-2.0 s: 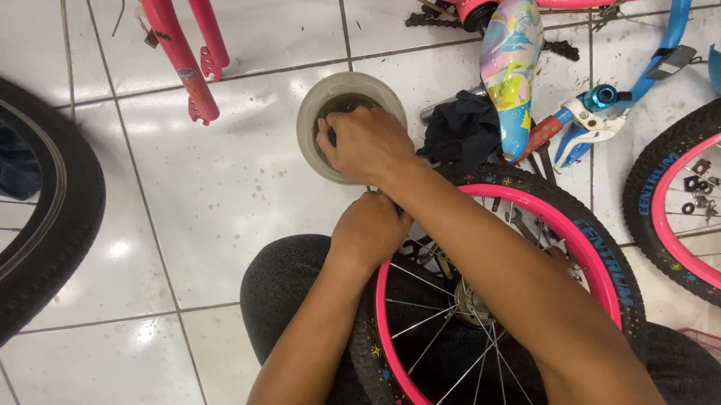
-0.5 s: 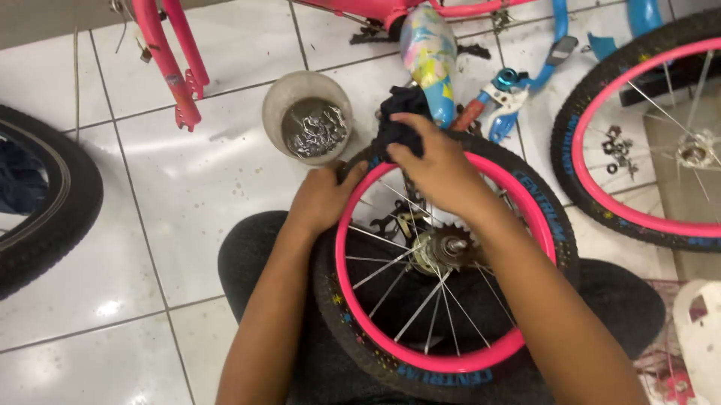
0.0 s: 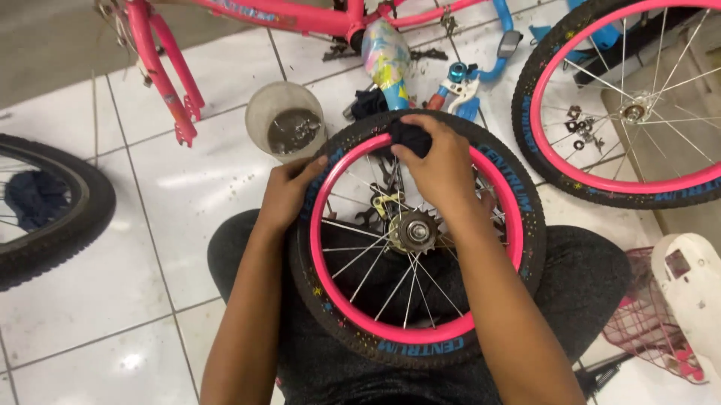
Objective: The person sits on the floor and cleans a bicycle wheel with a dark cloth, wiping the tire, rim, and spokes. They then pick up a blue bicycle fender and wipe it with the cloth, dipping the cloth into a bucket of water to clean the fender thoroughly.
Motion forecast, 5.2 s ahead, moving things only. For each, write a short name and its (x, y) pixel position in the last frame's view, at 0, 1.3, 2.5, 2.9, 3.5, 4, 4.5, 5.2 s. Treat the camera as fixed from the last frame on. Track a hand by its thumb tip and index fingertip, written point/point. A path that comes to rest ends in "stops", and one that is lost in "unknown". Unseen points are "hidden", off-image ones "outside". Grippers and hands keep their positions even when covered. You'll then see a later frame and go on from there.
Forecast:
pink-rimmed bicycle wheel with sprocket: (417, 236) (406, 223) (417, 215) (408, 211) (404, 212) (397, 218) (398, 224) (410, 225)
small dark rag: (410, 137) (315, 218) (362, 284) (443, 305) (474, 300) (480, 326) (537, 250) (501, 155)
left hand: (328, 157)/(325, 170) (273, 136)/(307, 148) (304, 139)/(312, 166) (317, 135)/(319, 154) (312, 139)/(316, 147) (310, 152)/(321, 148) (320, 163)/(326, 149) (329, 171)/(321, 149)
right hand: (395, 152)/(406, 122) (314, 226)/(307, 209) (361, 292)/(351, 265) (449, 319)/(445, 297) (466, 324)/(466, 301) (473, 327)/(477, 300) (536, 244)/(549, 225) (501, 160)/(509, 138)

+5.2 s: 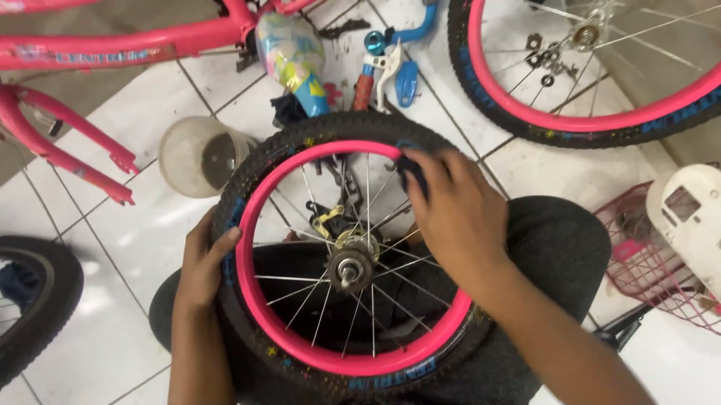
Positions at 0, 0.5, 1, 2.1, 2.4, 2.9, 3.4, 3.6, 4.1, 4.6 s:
pink-rimmed bicycle wheel with sprocket: (355, 258) (358, 261) (353, 261) (318, 280) (315, 274) (315, 264) (299, 271) (305, 272) (320, 264) (335, 254)
small dark rag: (411, 173) (379, 161) (361, 161) (260, 211) (246, 233) (264, 244) (247, 254) (197, 272) (256, 298) (256, 346)
left hand: (236, 236)/(235, 205) (245, 228)/(240, 204) (241, 227)/(242, 206) (189, 235)/(217, 230) (189, 228)/(216, 225) (191, 229)/(206, 204) (158, 232)/(213, 216) (162, 231)/(211, 208) (173, 229)/(215, 213) (182, 221)/(222, 206)
right hand: (415, 178)/(413, 152) (384, 167)/(373, 151) (353, 165)/(353, 147) (256, 228)/(244, 208) (248, 248)/(241, 233) (266, 244)/(262, 233) (260, 279)/(255, 261) (226, 299)/(199, 284) (274, 343)/(243, 315) (282, 381)/(255, 354)

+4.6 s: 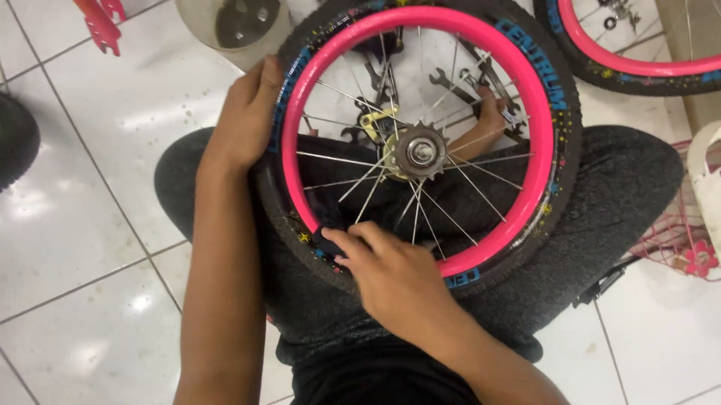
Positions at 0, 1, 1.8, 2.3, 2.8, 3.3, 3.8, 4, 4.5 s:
pink-rimmed bicycle wheel with sprocket: (418, 146) (418, 145) (405, 151) (401, 152) (403, 152) (407, 156) (416, 151) (421, 148) (405, 141)
small dark rag: (328, 225) (423, 210) (509, 179) (523, 168) (493, 159) (491, 131) (570, 99) (524, 67) (431, 60)
left hand: (270, 61)/(288, 73) (299, 60)/(294, 63) (315, 67)/(307, 74) (319, 72)/(305, 74) (317, 76)/(303, 76) (316, 78)/(300, 77) (307, 81)/(299, 68) (306, 80)/(296, 57) (277, 94)/(270, 64)
right hand: (352, 264)/(329, 232) (442, 247)/(434, 221) (523, 208)/(524, 179) (525, 190)/(526, 169) (505, 191)/(497, 164) (502, 143)/(497, 126) (566, 116)/(573, 89) (516, 107)/(515, 80) (450, 96)/(427, 79)

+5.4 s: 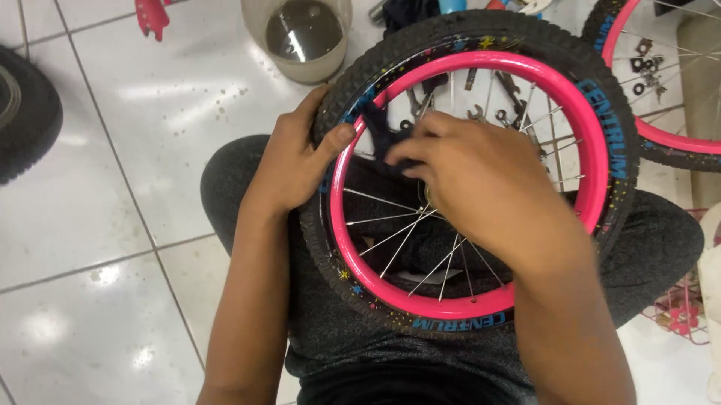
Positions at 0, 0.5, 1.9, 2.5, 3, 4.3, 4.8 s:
pink-rimmed bicycle wheel with sprocket: (467, 186) (477, 194) (484, 188) (474, 185) (470, 185) (477, 186) (501, 181)
small dark rag: (386, 137) (402, 218) (461, 249) (489, 260) (498, 271) (502, 300) (500, 267)
left hand: (352, 132)/(337, 90) (339, 128)/(344, 90) (398, 102)/(379, 94) (393, 102)/(370, 107) (388, 102)/(368, 101) (380, 111)/(364, 87) (379, 112)/(372, 90)
right hand: (432, 172)/(398, 165) (412, 264)/(393, 229) (471, 291)/(455, 269) (515, 293)/(514, 270) (504, 307)/(501, 283) (489, 326)/(514, 311) (498, 280)/(506, 277)

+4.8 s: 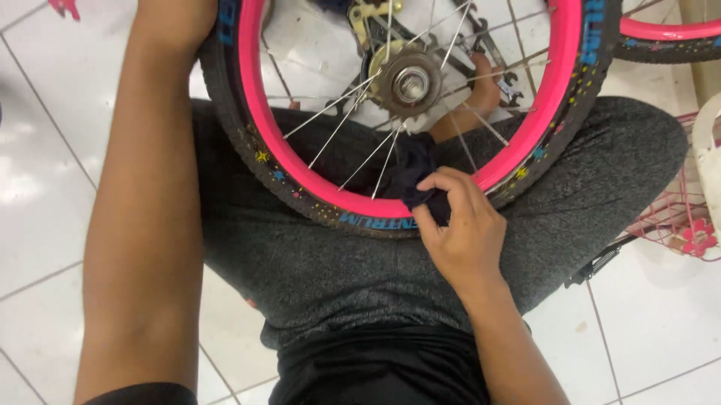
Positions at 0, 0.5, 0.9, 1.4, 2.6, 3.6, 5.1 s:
pink-rimmed bicycle wheel with sprocket: (408, 77) (388, 66) (381, 83) (381, 95) (380, 69) (366, 87) (327, 69)
small dark rag: (420, 178) (400, 205) (407, 213) (306, 221) outside (424, 193) outside
left hand: (227, 4)/outside (216, 35)/(221, 16) (189, 48)/(212, 32) (159, 26)/(212, 23) outside outside (204, 6)/(213, 21)
right hand: (422, 195)/(424, 187) (405, 224)/(394, 198) (419, 233)/(400, 217) (306, 212)/(294, 201) (258, 13)/outside (436, 240)/(420, 223) outside

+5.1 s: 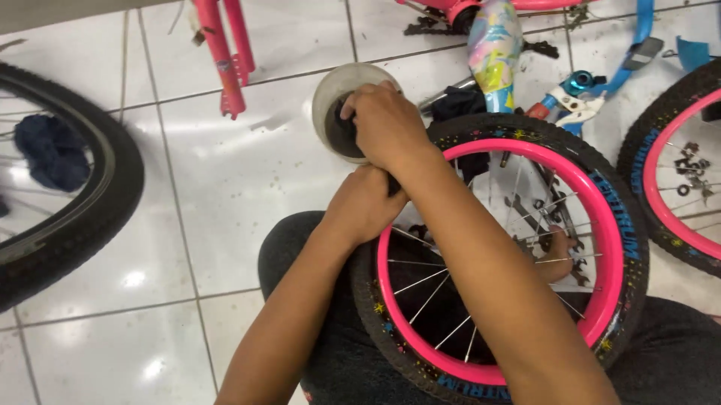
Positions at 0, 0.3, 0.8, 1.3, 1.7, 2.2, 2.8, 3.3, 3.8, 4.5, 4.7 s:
pink-rimmed bicycle wheel with sprocket: (499, 261) (489, 261) (484, 289) (490, 292) (506, 292) (525, 276) (536, 280) (522, 282) (518, 277) (510, 273) (532, 279)
small dark rag: (347, 121) (359, 128) (387, 124) stops
large dark navy cloth: (460, 110) (460, 110) (460, 110) (453, 139) (559, 136) outside (634, 210) (650, 221) (630, 216) (641, 219) (637, 214)
left hand: (409, 188)/(396, 185) (418, 192)/(386, 167) (403, 241)/(362, 216) (408, 254)/(362, 233) (423, 255)/(374, 223) (452, 226)/(417, 176) (422, 185)/(421, 166) (427, 154)/(442, 172) (469, 199)/(482, 198) (400, 177)/(401, 154) (366, 157)/(419, 137)
right hand: (361, 119)/(349, 119) (396, 126)/(381, 124) (528, 133)/(520, 147) (490, 159)/(495, 160) (649, 111)/(621, 128) outside (660, 219)/(690, 233) (667, 239)/(713, 252) (648, 238)/(692, 245) (665, 240)/(701, 248) (654, 244)/(700, 247)

